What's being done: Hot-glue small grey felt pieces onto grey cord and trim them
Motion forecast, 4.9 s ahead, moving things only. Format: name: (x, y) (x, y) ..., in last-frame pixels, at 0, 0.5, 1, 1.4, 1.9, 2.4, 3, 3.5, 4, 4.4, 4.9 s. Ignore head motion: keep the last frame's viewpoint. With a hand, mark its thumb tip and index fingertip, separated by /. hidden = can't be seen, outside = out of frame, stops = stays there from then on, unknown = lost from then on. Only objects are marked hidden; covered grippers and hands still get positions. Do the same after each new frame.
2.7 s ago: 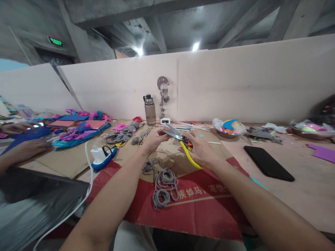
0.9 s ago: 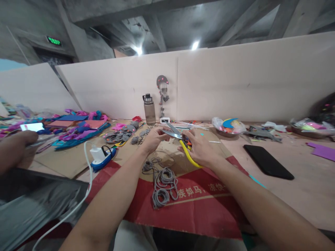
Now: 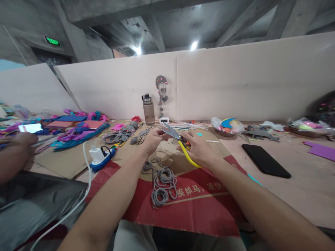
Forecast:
left hand: (173, 134)/(170, 137) (172, 135)/(172, 136) (172, 135)/(172, 135) (174, 136)/(173, 136) (173, 136)/(173, 136) (173, 136)/(172, 136) (171, 135)/(170, 134) (173, 136)/(173, 136) (172, 135)/(172, 135) (169, 131)/(170, 128) (170, 131)/(168, 132)

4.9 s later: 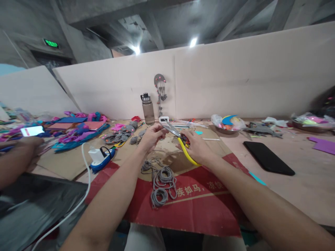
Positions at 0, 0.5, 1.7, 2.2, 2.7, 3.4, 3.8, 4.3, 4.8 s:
scissors with yellow and red handles: (182, 139) (181, 139) (184, 138) (185, 145) (185, 151) (187, 154) (187, 154) (184, 151) hidden
small grey felt piece on cord: (164, 130) (165, 132) (169, 130) (170, 131) (170, 132) (177, 137) (179, 136) (173, 130) (170, 129)
left hand: (168, 130)/(167, 131) (170, 132)/(169, 132) (169, 131)/(169, 126) (172, 135)/(172, 127) (172, 135)/(173, 127) (179, 142)/(180, 133) (178, 138)/(177, 137) (172, 132)/(172, 131) (169, 129)/(170, 127)
right hand: (177, 145)/(180, 135) (177, 146)/(179, 134) (178, 141)/(181, 139) (183, 147)/(186, 145) (185, 152)/(186, 148) (180, 139)/(181, 140) (182, 138)/(182, 141) (190, 154)/(187, 149) unknown

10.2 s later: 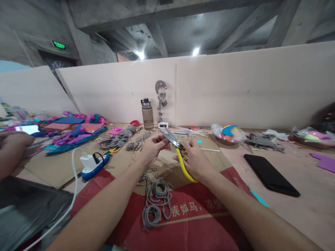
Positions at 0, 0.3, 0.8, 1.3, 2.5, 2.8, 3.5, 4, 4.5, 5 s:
scissors with yellow and red handles: (181, 150) (180, 150) (180, 150) (181, 150) (182, 149) (181, 149) (184, 158) (179, 164) (178, 167) (178, 167)
right hand: (175, 156)/(179, 145) (176, 156)/(179, 145) (176, 155)/(179, 146) (176, 155)/(180, 147) (177, 154)/(181, 141) (177, 154)/(181, 141) (184, 161)/(185, 156) (181, 160)/(183, 161) (195, 146)/(191, 147) (183, 147)/(182, 147)

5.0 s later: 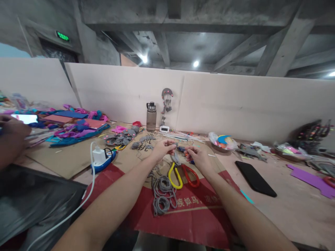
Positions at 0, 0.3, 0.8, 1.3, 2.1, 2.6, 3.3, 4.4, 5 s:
left hand: (178, 146)/(176, 143) (177, 146)/(175, 142) (177, 145)/(176, 144) (178, 145)/(177, 146) (179, 147)/(177, 148) (177, 145)/(175, 146) (177, 144)/(174, 145) (177, 144)/(174, 145) (179, 149)/(180, 149)
right hand: (187, 149)/(186, 150) (185, 146)/(185, 149) (177, 145)/(179, 146) (179, 147)/(180, 147) (181, 147)/(180, 148) (180, 145)/(179, 145) (180, 144)/(180, 145) (180, 146)/(180, 144) (181, 147)/(181, 148)

